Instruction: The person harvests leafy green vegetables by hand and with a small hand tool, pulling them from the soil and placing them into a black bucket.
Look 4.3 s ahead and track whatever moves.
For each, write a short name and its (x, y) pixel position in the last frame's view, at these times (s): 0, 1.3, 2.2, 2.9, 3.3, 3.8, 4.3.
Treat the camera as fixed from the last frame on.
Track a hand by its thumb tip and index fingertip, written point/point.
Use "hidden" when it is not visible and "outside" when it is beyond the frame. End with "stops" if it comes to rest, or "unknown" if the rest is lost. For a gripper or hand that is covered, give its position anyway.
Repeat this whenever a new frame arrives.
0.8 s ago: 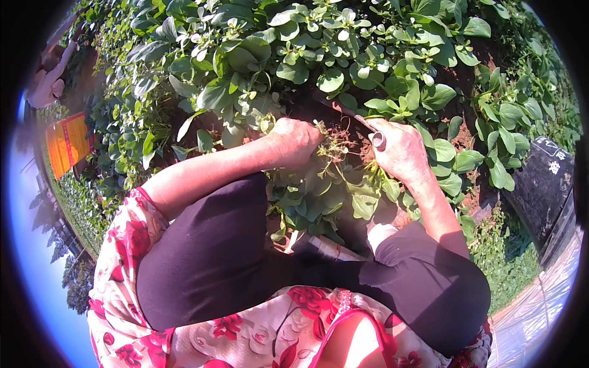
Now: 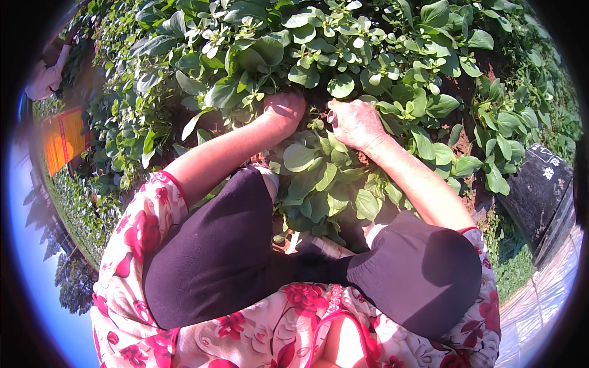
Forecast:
small metal hand sickle: (330, 117) (338, 114) (354, 105) (321, 107) (332, 109) (320, 104) (311, 101)
left hand: (296, 114)/(293, 101) (334, 79)/(327, 72) (290, 79)/(292, 67) (293, 69)/(290, 68) (290, 71)/(289, 73) (288, 73)/(290, 72) (274, 83)/(274, 80)
right hand: (338, 121)/(332, 109) (342, 117)/(340, 105) (357, 109)/(358, 95) (326, 109)/(323, 95) (332, 109)/(333, 100) (324, 104)/(325, 93) (317, 109)/(318, 99)

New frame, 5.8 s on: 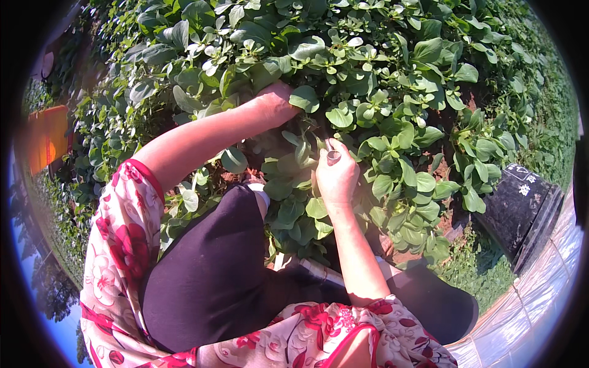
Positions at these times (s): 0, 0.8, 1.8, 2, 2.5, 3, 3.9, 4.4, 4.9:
small metal hand sickle: (329, 150) (321, 152) (342, 143) (344, 145) (340, 133) (320, 116) (324, 100) (366, 101) (380, 86)
small-leaved weed clump with roots: hidden hidden hidden hidden (350, 62) (339, 48) (329, 38) (291, 33) (359, 46)
left hand: (296, 106)/(306, 98) (310, 99)/(309, 95) (266, 80)/(274, 77) (276, 81)/(283, 78) (319, 91)/(318, 90) (318, 70)/(318, 62) (308, 67)/(308, 63) (280, 43)/(281, 21) (333, 65)/(341, 61)
right hand: (323, 151)/(330, 142) (314, 151)/(319, 145) (339, 156)/(344, 143) (337, 147)/(342, 136) (334, 133)/(334, 126) (324, 121)/(328, 113) (321, 104)/(321, 104) (358, 114)/(362, 111) (372, 91)/(378, 88)

